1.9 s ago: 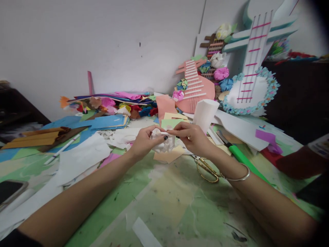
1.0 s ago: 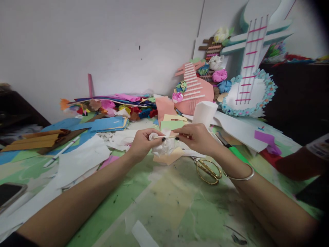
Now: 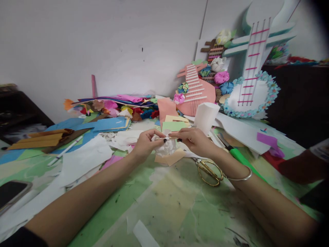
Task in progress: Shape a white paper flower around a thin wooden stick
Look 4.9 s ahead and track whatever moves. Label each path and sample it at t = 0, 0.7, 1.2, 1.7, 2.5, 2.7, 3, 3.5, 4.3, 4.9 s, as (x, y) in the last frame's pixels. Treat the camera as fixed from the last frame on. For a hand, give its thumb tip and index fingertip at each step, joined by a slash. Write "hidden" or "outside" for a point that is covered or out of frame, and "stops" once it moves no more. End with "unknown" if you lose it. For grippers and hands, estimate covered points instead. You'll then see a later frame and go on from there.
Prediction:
left hand: (167, 140)/(164, 138) (168, 137)/(164, 136) (167, 141)/(161, 137) (168, 140)/(164, 134) (168, 141)/(166, 142) (169, 142)/(164, 144) (168, 143)/(164, 144) (166, 144)/(163, 145) (166, 143)/(167, 143) (166, 141)/(167, 141)
right hand: (182, 139)/(169, 136) (190, 140)/(169, 138) (186, 137)/(169, 139) (180, 140)/(167, 138) (178, 139)/(167, 138) (178, 140)/(166, 139) (178, 140)/(167, 140) (177, 141)/(166, 142) (177, 141)/(166, 142) (176, 141)/(169, 145)

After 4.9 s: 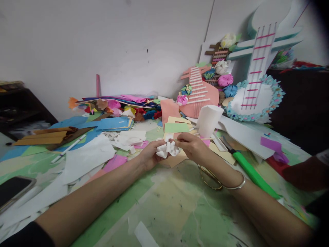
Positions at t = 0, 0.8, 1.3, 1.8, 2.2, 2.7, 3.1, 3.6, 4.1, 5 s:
white paper flower: (168, 148) (166, 143) (171, 152) (171, 148) (169, 151) (171, 155) (174, 157) (174, 156) stops
thin wooden stick: hidden (185, 135) (187, 138) (188, 140) (191, 140) (192, 141) (193, 140) (193, 140) (194, 140) (191, 139)
left hand: (169, 142)/(170, 143) (168, 141)/(163, 141) (173, 151)/(173, 148) (175, 145)/(177, 138) (174, 138)/(178, 140) (176, 141)/(177, 139) (177, 144)/(177, 138) (177, 144)/(168, 131) (176, 145)/(169, 130) (174, 138)/(170, 131)
right hand: (179, 143)/(171, 146) (193, 134)/(183, 125) (187, 137)/(175, 130) (185, 140)/(170, 135) (181, 142)/(168, 139) (179, 141)/(171, 134) (181, 139)/(171, 136) (181, 140)/(171, 138) (183, 141)/(171, 137) (180, 140)/(170, 137)

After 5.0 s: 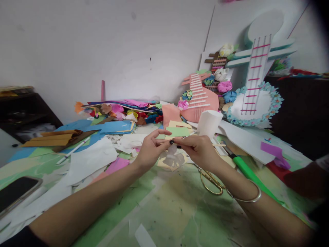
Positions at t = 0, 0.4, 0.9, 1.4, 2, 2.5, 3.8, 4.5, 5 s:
thin wooden stick: (191, 143) (192, 143) (189, 143) (186, 145) (190, 143) (188, 144) (184, 142) (184, 140) (186, 144)
left hand: (175, 141)/(171, 135) (174, 142)/(171, 135) (175, 143)/(170, 137) (176, 147)/(171, 139) (174, 142)/(175, 141) (175, 146)/(176, 143) (171, 145)/(173, 141) (167, 146)/(175, 140) (173, 144)/(173, 150)
right hand: (180, 144)/(171, 141) (179, 143)/(173, 139) (182, 143)/(172, 141) (179, 145)/(175, 149) (179, 144)/(177, 149) (181, 145)/(174, 148) (183, 146)/(172, 144) (183, 142)/(174, 142) (179, 145)/(173, 146)

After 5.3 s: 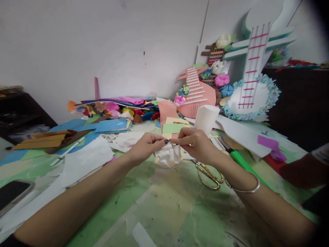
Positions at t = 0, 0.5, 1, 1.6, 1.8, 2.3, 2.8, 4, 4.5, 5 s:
white paper flower: (168, 154) (170, 161) (169, 154) (168, 157) (167, 157) (166, 157) (165, 158) (164, 153) (161, 148) (160, 176)
thin wooden stick: (182, 141) hidden hidden (181, 145) (180, 146) (178, 146) (178, 146) (178, 143) (174, 140) (175, 167)
left hand: (169, 142)/(171, 147) (168, 152)/(171, 155) (168, 147)/(171, 146) (169, 151)/(171, 154) (165, 150)/(169, 153) (162, 150)/(165, 152) (165, 153)/(164, 152) (164, 145)/(164, 145) (158, 146)/(160, 139) (156, 177)/(160, 154)
right hand: (177, 142)/(168, 144) (181, 144)/(168, 149) (182, 136)/(169, 135) (184, 142)/(186, 149) (182, 144)/(184, 149) (180, 143)/(181, 148) (177, 143)/(179, 149) (178, 140)/(181, 145) (177, 140)/(176, 143) (179, 167)/(175, 169)

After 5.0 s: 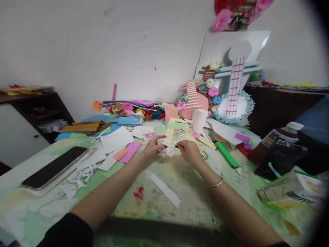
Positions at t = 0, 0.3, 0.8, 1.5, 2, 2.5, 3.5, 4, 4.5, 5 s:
white paper flower: (167, 149) (160, 147) (164, 153) (170, 158) (169, 158) (169, 157) (164, 158) stops
left hand: (165, 148)/(167, 137) (161, 146)/(159, 138) (166, 153)/(168, 149) (172, 158)/(175, 155) (172, 156)/(174, 152) (171, 157)/(169, 149) (169, 152)/(169, 148) (170, 153)/(170, 150) (170, 148)/(170, 148) (172, 153)/(172, 149)
right hand: (179, 144)/(177, 147) (186, 146)/(182, 148) (183, 146)/(182, 150) (176, 151)/(174, 152) (177, 151)/(176, 150) (176, 152)/(175, 151) (180, 151)/(177, 151) stops

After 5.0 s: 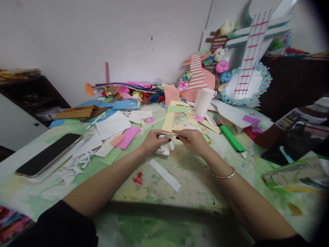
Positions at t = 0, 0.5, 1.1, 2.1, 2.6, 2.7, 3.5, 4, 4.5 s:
right hand: (180, 136)/(173, 131) (187, 141)/(169, 133) (188, 139)/(170, 132) (187, 137)/(169, 132) (178, 134)/(172, 130) (177, 135)/(172, 134) (178, 137)/(179, 137) (178, 138)/(180, 138) (179, 136)/(180, 141)

